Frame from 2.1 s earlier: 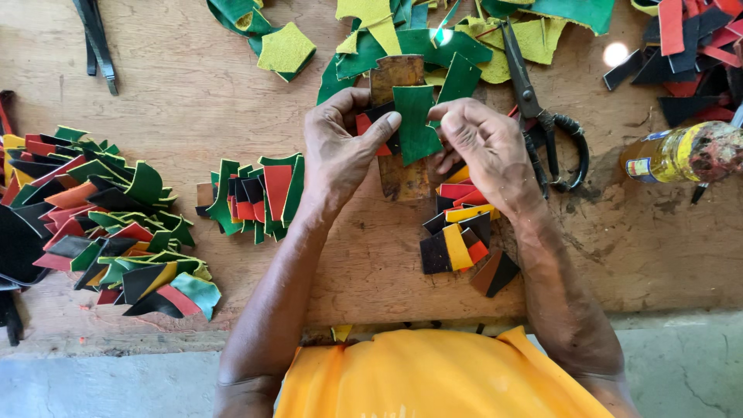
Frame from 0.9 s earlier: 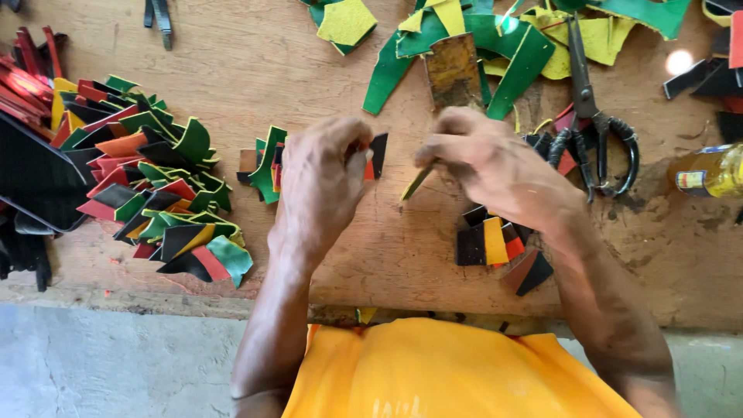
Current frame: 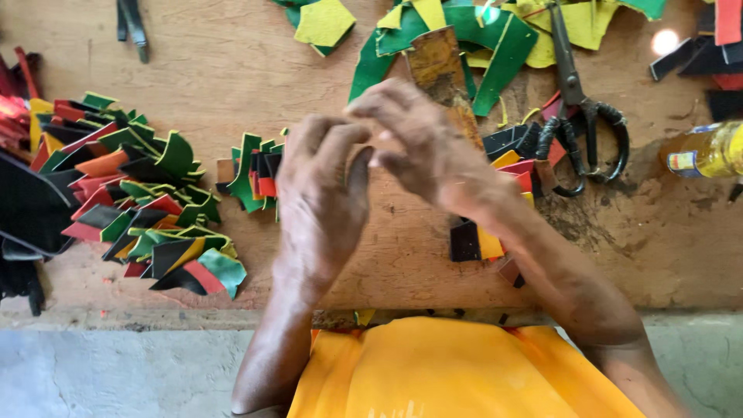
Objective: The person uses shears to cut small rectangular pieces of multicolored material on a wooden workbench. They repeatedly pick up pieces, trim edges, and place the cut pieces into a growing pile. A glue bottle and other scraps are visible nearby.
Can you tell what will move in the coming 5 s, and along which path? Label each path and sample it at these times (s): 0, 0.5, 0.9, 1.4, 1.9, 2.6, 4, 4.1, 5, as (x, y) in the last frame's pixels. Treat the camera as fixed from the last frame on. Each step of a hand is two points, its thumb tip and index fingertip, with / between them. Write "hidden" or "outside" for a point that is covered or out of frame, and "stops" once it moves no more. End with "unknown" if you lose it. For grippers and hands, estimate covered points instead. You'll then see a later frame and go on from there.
stained brown rectangular plate: (445, 87) (445, 87) (445, 87) (445, 87) (445, 87) (445, 87) (462, 104) (464, 104) (467, 106)
black and yellow leather piece: (476, 242) (494, 244) (519, 180) (487, 139) (471, 129) (477, 119) (454, 104) stops
wide green leather patch: (353, 172) (320, 167) stops
red and black leather piece: (327, 170) (306, 177) stops
left hand: (368, 151)/(365, 132) (473, 228)/(501, 199) (494, 205)/(504, 202) (464, 149)/(465, 112) (455, 137)/(442, 118) (447, 120)/(418, 84) (447, 110)/(435, 76) (447, 116)/(437, 81) (443, 115)/(443, 84)
right hand: (366, 153)/(348, 115) (518, 193)/(503, 178) (547, 186)/(527, 159) (517, 154)/(509, 111) (518, 127)/(503, 114) (500, 124)/(500, 105) (480, 107)/(492, 73) (481, 108)/(492, 75) (482, 103)/(490, 85)

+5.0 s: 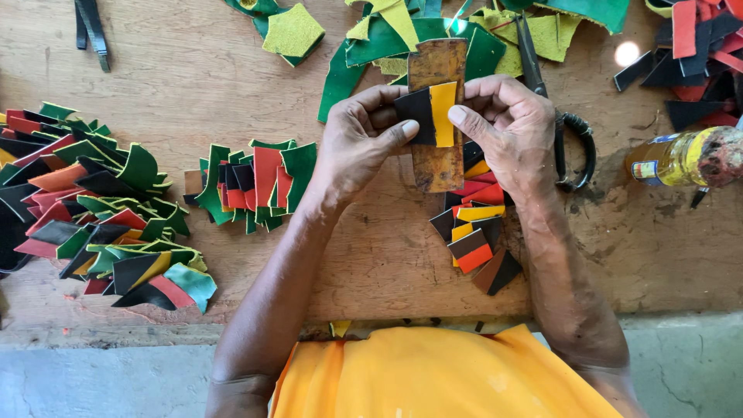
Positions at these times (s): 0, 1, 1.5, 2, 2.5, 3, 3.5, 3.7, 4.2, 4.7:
stained brown rectangular plate: (438, 115) (366, 95) (394, 123) (382, 110) (379, 106) (371, 95) (374, 93) (376, 96) (380, 95) (386, 93)
black and yellow leather piece: (427, 115) (357, 93) (387, 117) (372, 104) (368, 100) (360, 91) (365, 90) (368, 92) (371, 92) (377, 90)
tapered green leather scrap: hidden hidden outside outside outside outside (437, 41) (434, 39) (435, 35) (456, 28)
left hand: (414, 124)/(414, 92) (356, 87)/(343, 68) (389, 109)/(382, 88) (376, 96)/(369, 82) (373, 92)/(366, 79) (361, 82)/(351, 65) (367, 81)/(356, 66) (371, 84)/(358, 67) (374, 84)/(362, 65) (379, 85)/(364, 64)
right hand: (452, 112)/(459, 93) (546, 57)/(542, 52) (464, 32)/outside outside outside (484, 20)/(481, 3) (470, 43)/(476, 41) (449, 54)/(467, 50) (434, 62)/(464, 53) (422, 77)/(462, 68)

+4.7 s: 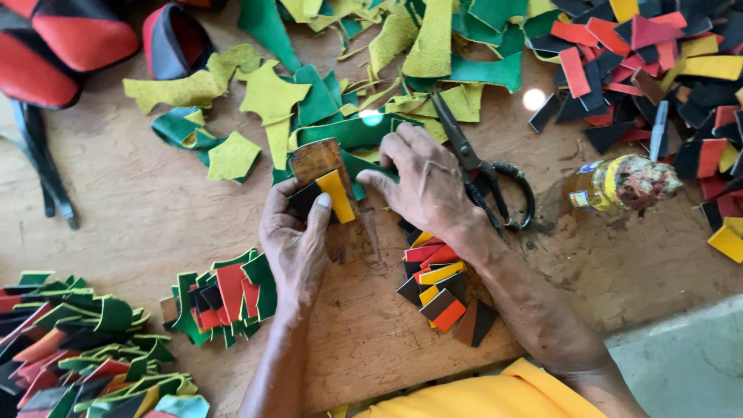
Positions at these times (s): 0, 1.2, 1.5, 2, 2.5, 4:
stained brown rectangular plate: (332, 200) (335, 198) (332, 204) (337, 203) (330, 206) (338, 233)
tapered green leather scrap: (362, 168) (377, 188) (377, 188) (377, 188) (377, 188) hidden
long curved green leather scrap: (485, 71) (433, 71) (403, 122) (406, 161) (413, 157) (388, 183)
left hand: (324, 196)/(308, 180) (328, 196)/(313, 181) (328, 197)/(312, 178) (333, 196)/(317, 179) (328, 194)/(315, 182) (368, 211)/(362, 192)
right hand: (360, 180)/(392, 166) (440, 83)/(450, 52) (422, 109)/(424, 95) (440, 138)/(449, 104) (443, 162)/(448, 106) (431, 197)/(429, 115)

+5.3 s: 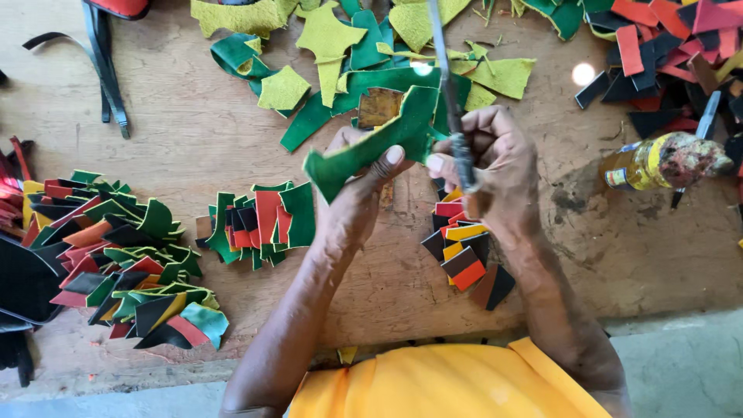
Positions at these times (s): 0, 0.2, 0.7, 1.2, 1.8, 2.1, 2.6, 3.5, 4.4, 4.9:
large black-handled shears: (456, 130) (457, 128) (465, 119) (425, 180) (432, 188) (424, 180) (429, 170) (432, 165) stops
long curved green leather scrap: (377, 142) (378, 138) (394, 110) (389, 101) (357, 40) (364, 52) (375, 49) (379, 50) (384, 49) (390, 56)
left hand: (398, 149)/(383, 144) (396, 157)/(370, 120) (393, 143)/(392, 117) (390, 105)/(391, 104) (365, 69)/(363, 40) (379, 81)/(372, 47) (389, 80)/(385, 58) (394, 87)/(380, 37) (398, 91)/(383, 41) (401, 95)/(390, 47)
right hand: (434, 159)/(461, 132) (440, 159)/(464, 126) (449, 164)/(463, 137) (414, 221)/(428, 198) (417, 227)/(426, 209) (404, 204)/(419, 196) (408, 192)/(414, 188) (415, 187)/(423, 183) (414, 185)/(424, 187) (412, 190)/(422, 179)

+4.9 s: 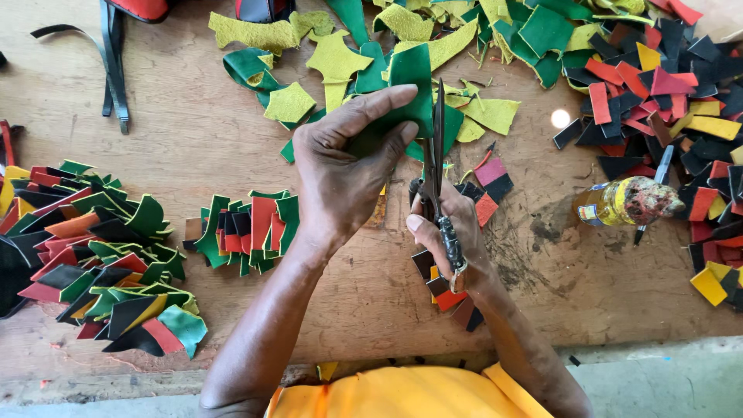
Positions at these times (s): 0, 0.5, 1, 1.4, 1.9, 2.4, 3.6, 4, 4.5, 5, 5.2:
large black-handled shears: (433, 195) (432, 193) (434, 192) (433, 194) (434, 195) (433, 193) (439, 193) (440, 193) (441, 184) (476, 184) (488, 189)
long curved green leather scrap: (407, 98) (409, 101) (409, 102) (409, 103) (413, 104) (414, 104) (431, 124) (433, 125) (419, 120) (403, 144) (396, 118)
left hand: (413, 130)/(409, 91) (416, 131)/(411, 91) (415, 135)/(411, 95) (414, 132)/(410, 94) (416, 135)/(414, 96) (420, 137)/(417, 92) (432, 159)/(432, 111) (430, 158)/(436, 112) (411, 140)/(396, 77) (370, 123)/(360, 102) (357, 114)/(346, 87)
right hand: (409, 218)/(417, 210) (408, 213)/(417, 211) (411, 211)/(418, 214) (411, 219)/(415, 204) (411, 211)/(418, 212) (413, 212)/(416, 211) (415, 216)/(422, 203) (418, 207)/(424, 210) (416, 212)/(421, 198) (440, 210)/(441, 197) (449, 223)/(454, 214)

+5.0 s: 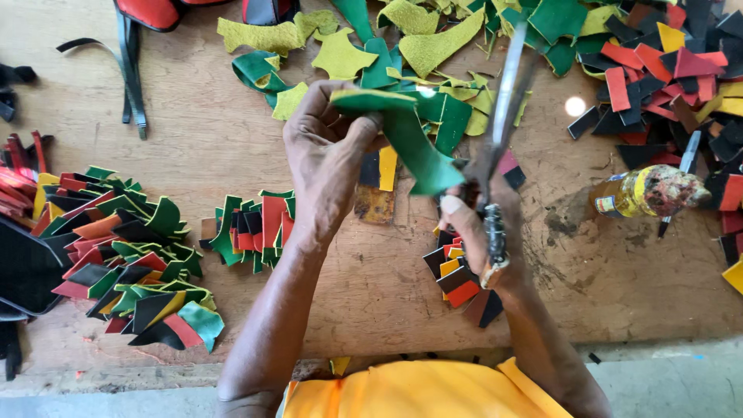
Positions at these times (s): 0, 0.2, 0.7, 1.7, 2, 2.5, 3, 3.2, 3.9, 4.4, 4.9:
large black-handled shears: (485, 172) (497, 176) (437, 200) (433, 180) (436, 173) (452, 178) (486, 177) (494, 171) (499, 162) stops
stained brown rectangular plate: (378, 183) (378, 183) (378, 183) (378, 183) (378, 183) (378, 183) (378, 183) (378, 183) (378, 183) (407, 175) (407, 172)
black and yellow leather piece: (378, 168) (378, 168) (378, 168) (378, 168) (378, 168) (378, 168) (378, 168) (378, 169) (377, 172) (381, 184) (383, 187)
long curved green leather scrap: (406, 134) (398, 108) (415, 46) (456, 59) (469, 64) (487, 78) (521, 118) stops
small green leather rectangle: hidden hidden hidden hidden hidden hidden (460, 155) (452, 161) (430, 167) (416, 175) (416, 178)
left hand: (374, 114)/(363, 94) (359, 106)/(348, 79) (371, 107)/(358, 106) (407, 134)/(400, 91) (415, 140)/(409, 96) (429, 150)/(427, 102) (460, 176)/(443, 125) (449, 169)/(435, 129) (379, 181)/(350, 152) (375, 184)/(365, 157) (382, 179)/(370, 161)
right hand: (448, 199)/(450, 186) (457, 212)/(463, 203) (419, 230)/(430, 230) (409, 199)/(423, 197) (412, 197)/(424, 189) (432, 204)/(434, 209) (464, 204)/(492, 207) (478, 203)/(513, 195) (431, 166)/(435, 145) (422, 179)/(423, 157) (424, 183)/(423, 158)

